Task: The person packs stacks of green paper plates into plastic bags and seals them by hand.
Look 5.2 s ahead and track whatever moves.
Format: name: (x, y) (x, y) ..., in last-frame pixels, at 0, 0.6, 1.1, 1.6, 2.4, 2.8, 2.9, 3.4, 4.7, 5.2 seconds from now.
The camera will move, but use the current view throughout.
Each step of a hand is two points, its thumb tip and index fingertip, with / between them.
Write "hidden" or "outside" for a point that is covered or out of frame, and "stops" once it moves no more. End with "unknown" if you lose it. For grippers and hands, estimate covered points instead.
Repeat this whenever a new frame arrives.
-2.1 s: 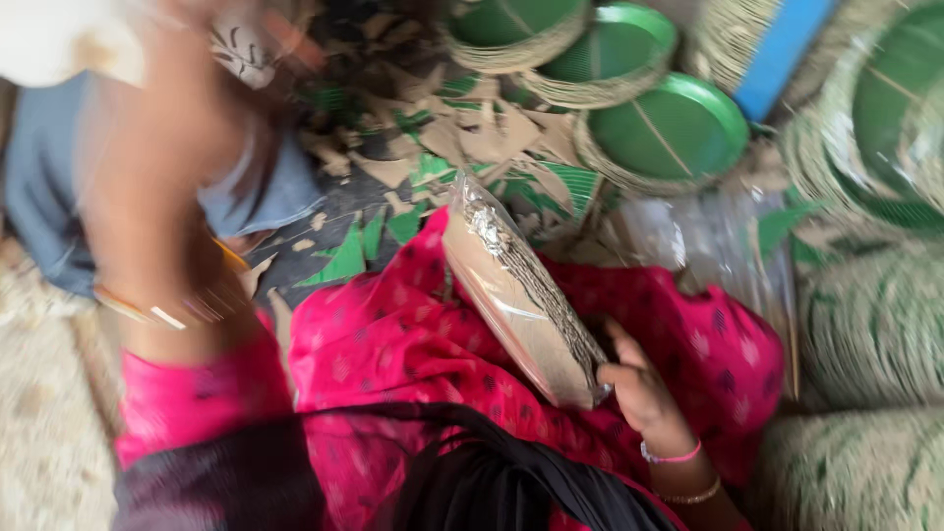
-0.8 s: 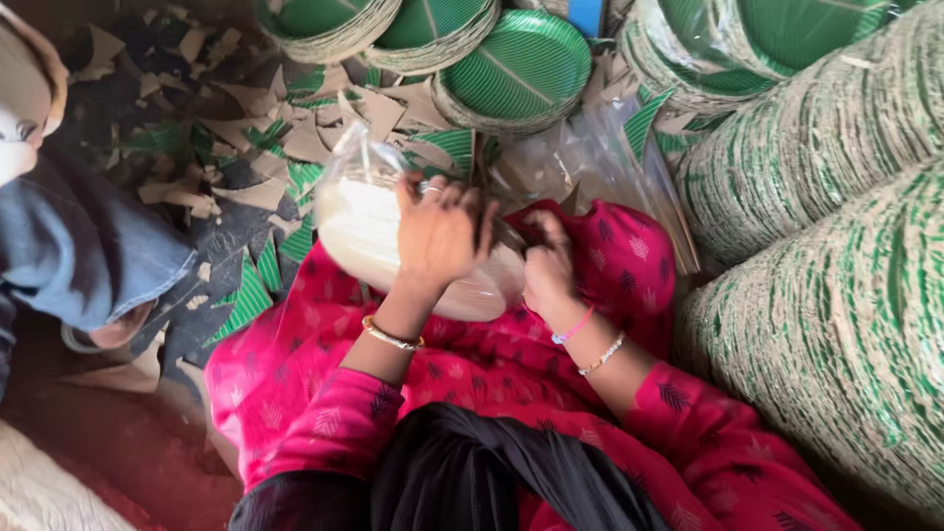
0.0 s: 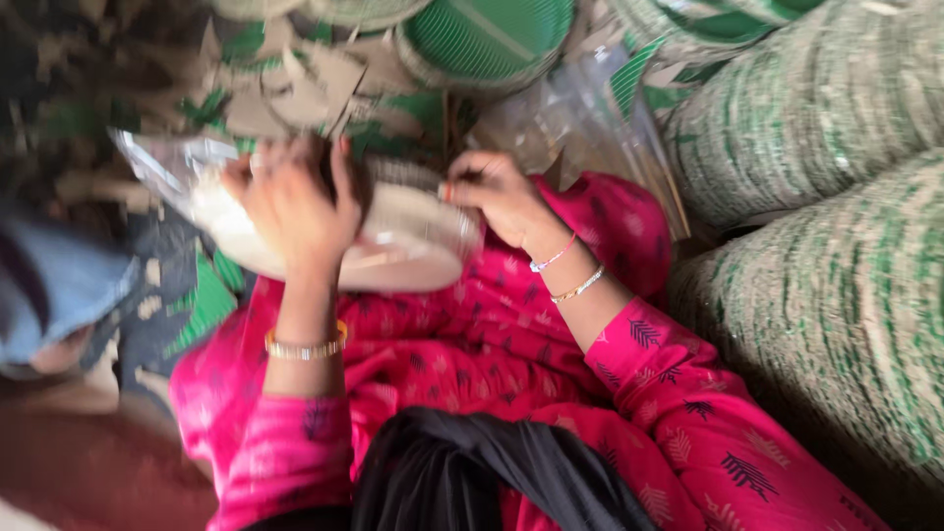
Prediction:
bagged stack of green paper plates: (339, 224) (353, 222) (348, 222) (349, 217) (356, 225) (338, 234) (337, 239) (297, 245) hidden hidden
left hand: (341, 141)/(322, 154) (281, 152)/(273, 161) (271, 146)/(273, 154) (287, 133)/(276, 165) (286, 148)/(291, 165) (290, 164)/(296, 174) (288, 171)/(293, 177) (246, 179)/(250, 215) (289, 276)/(287, 260) (355, 262)/(334, 225)
right hand: (443, 201)/(446, 185) (412, 217)/(406, 208) (404, 217)/(391, 205) (405, 238)/(406, 230) (390, 214)/(400, 194) (431, 222)/(427, 217) (416, 238)/(416, 226) (380, 310)/(383, 212) outside (498, 95)/(497, 62)

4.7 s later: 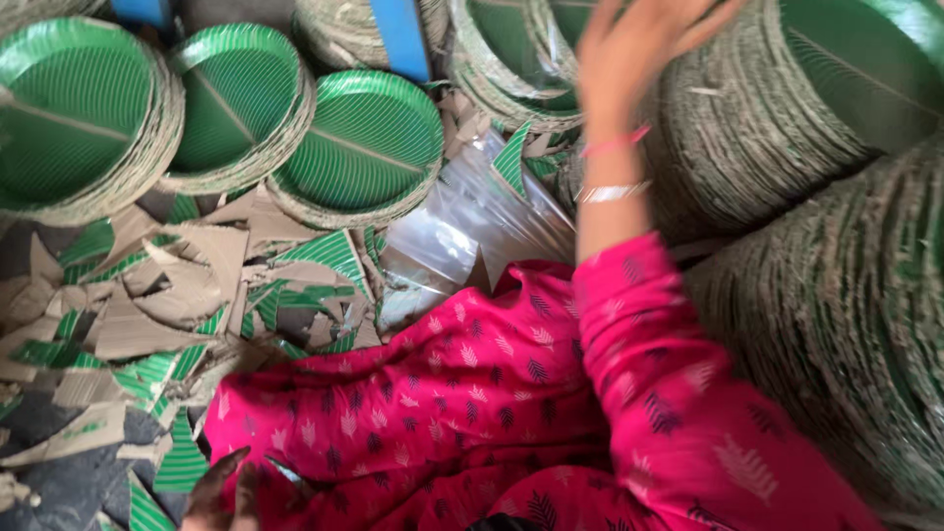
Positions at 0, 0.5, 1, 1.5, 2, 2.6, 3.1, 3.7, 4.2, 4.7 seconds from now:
stack of green paper plates: (358, 148) (358, 148) (358, 148) (365, 167) (432, 163) (300, 391) (324, 410) (323, 414) (314, 415) (309, 409)
bunch of clear plastic bags: (472, 221) (472, 221) (472, 221) (472, 221) (472, 221) (472, 221) (472, 221) (472, 234) (450, 238) (424, 242)
left hand: (249, 472)/(242, 455) (318, 430)/(286, 397) (286, 406)/(249, 384) (285, 402)/(255, 383) (285, 399)/(261, 380) (166, 459)/(166, 427) (229, 478)/(188, 449) (216, 470)/(175, 452) (206, 463)/(162, 439) (198, 452)/(170, 434)
right hand: (578, 15)/outside (412, 221)/(403, 194) (404, 222)/(404, 212) (404, 185)/(404, 192) (486, 129)/(499, 104) (379, 301)/(356, 275) (427, 189)/(443, 187) (446, 221)/(446, 221) unknown

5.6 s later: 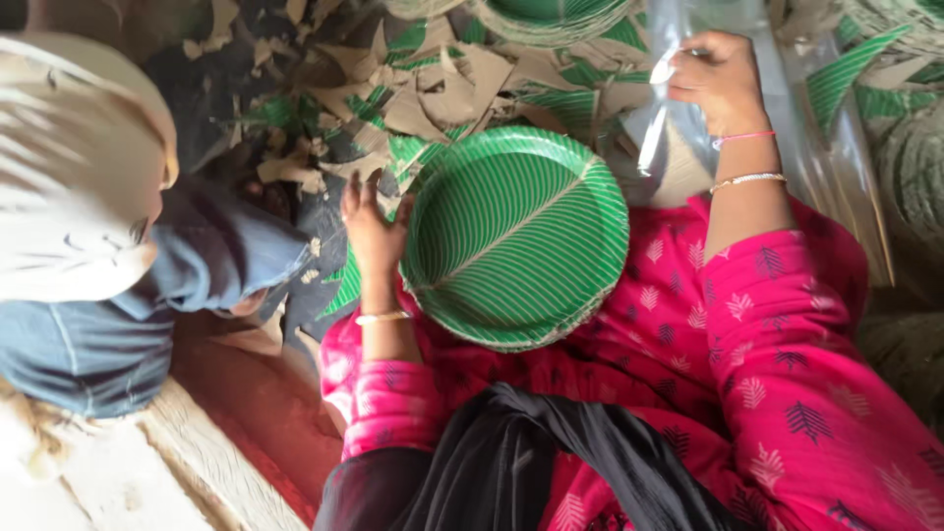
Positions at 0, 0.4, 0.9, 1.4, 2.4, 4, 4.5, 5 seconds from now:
bunch of clear plastic bags: (701, 81) (681, 93) (687, 120) (712, 76) (570, 172) (723, 148) (723, 148) (640, 135)
clear plastic bag: hidden hidden hidden hidden hidden (514, 194) (497, 191) (498, 233)
left hand: (420, 201)/(381, 169) (544, 154)/(550, 139) (514, 162)/(525, 154) (504, 167)/(515, 156) (429, 206)/(466, 188) (408, 201)/(457, 163) (408, 208)/(445, 177) (387, 211)/(412, 194)
right hand: (672, 63)/(675, 53) (564, 151)/(552, 128) (604, 147)/(609, 137) (680, 47)/(680, 39) (461, 257)/(458, 226) unknown

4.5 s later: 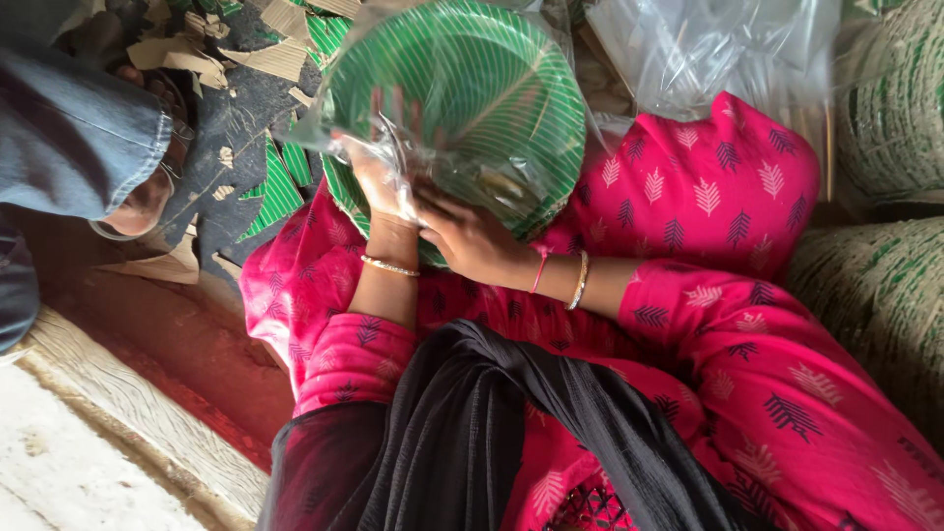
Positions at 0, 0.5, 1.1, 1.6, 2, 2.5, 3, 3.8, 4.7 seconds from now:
bunch of clear plastic bags: (715, 52) (620, 42) (726, 10) (797, 19) outside outside (815, 14) (866, 29) (866, 29)
clear plastic bag: (443, 111) (445, 159) (467, 146) (460, 158) (465, 139) (454, 219) (475, 189) (430, 183) (447, 161)
left hand: (334, 131)/(377, 89) (307, 136)/(338, 112) (286, 146)/(359, 105) (285, 138)/(338, 116) (282, 121)/(333, 100) (293, 148)/(323, 144) (298, 138)/(360, 113) (331, 164)/(312, 132) (213, 31)/outside
right hand: (421, 236)/(407, 184) (711, 14)/outside (662, 12)/outside outside unknown

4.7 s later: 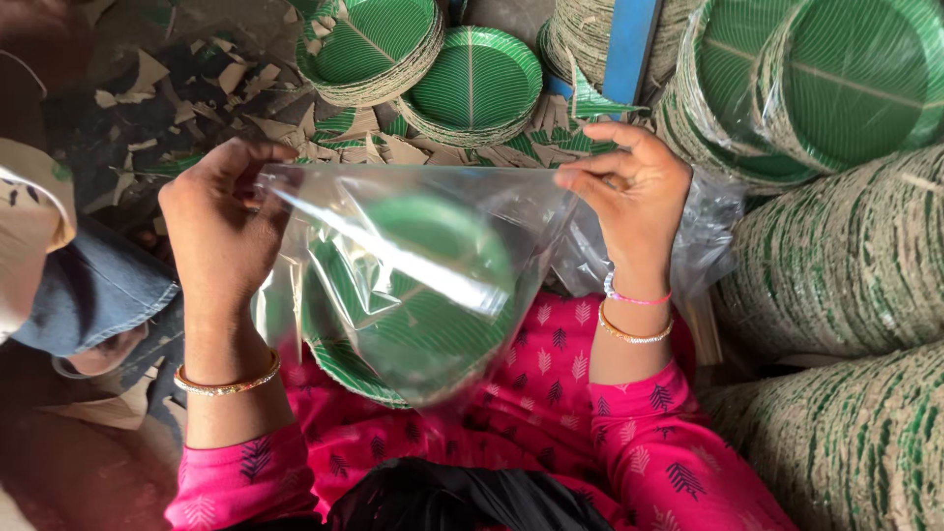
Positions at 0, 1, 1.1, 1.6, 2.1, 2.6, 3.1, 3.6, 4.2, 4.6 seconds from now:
clear plastic bag: (416, 273) (386, 271) (367, 273) (476, 279) (419, 325) (453, 309) (462, 289) (453, 298) (411, 275) (406, 256)
left hand: (291, 177)/(287, 154) (488, 254)/(418, 144) (479, 247)/(434, 145) (388, 199)/(383, 188) (433, 236)/(410, 232) (416, 263)/(413, 258) (366, 258)/(361, 241) (418, 242)/(377, 194) (379, 169)/(381, 184) (328, 113)/(324, 140)
right hand: (568, 172)/(591, 130) (478, 192)/(508, 211) (460, 215)/(489, 228) (540, 174)/(558, 184) (441, 245)/(453, 206) (517, 194)/(524, 196) (556, 163)/(585, 160) (519, 205)/(546, 156) (512, 230)/(492, 179) (501, 244)/(496, 181)

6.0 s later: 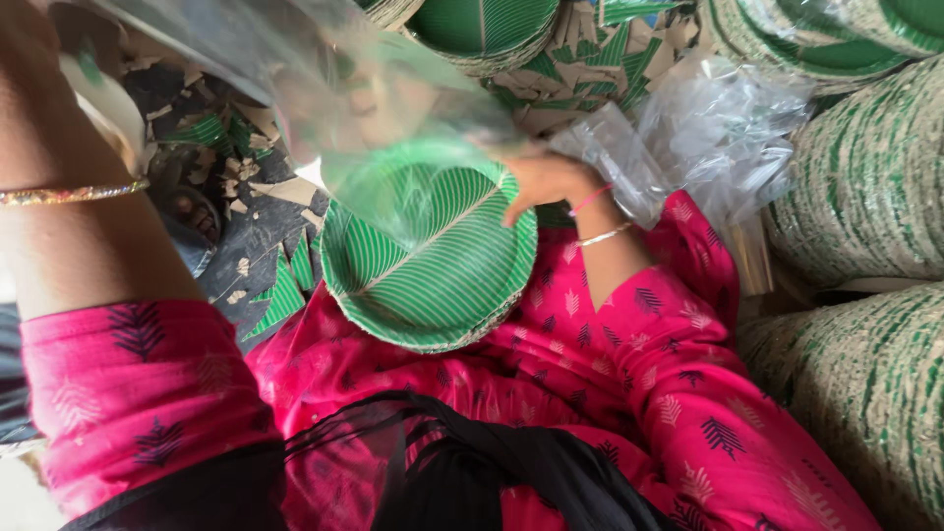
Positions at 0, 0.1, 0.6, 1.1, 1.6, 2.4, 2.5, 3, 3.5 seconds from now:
clear plastic bag: (347, 96) (349, 99) (506, 85) (686, 138) hidden hidden hidden hidden hidden
clear plastic bag: hidden hidden (438, 226) (409, 220) (406, 207) (408, 205) (406, 208) (424, 199) (424, 203)
left hand: outside outside (230, 207)/(245, 208) (442, 319)/(450, 306) (335, 258)/(332, 247) (384, 275)/(376, 261) (382, 276)/(377, 263) (392, 237)/(387, 235) (390, 256)/(396, 246)
right hand: (501, 225)/(464, 132) (463, 204)/(447, 135) (643, 55)/(643, 59) (661, 96)/(678, 71) (394, 286)/(384, 232) (412, 252)/(402, 240) (413, 246)/(407, 241) (407, 258)/(404, 252) (418, 218)/(421, 212)

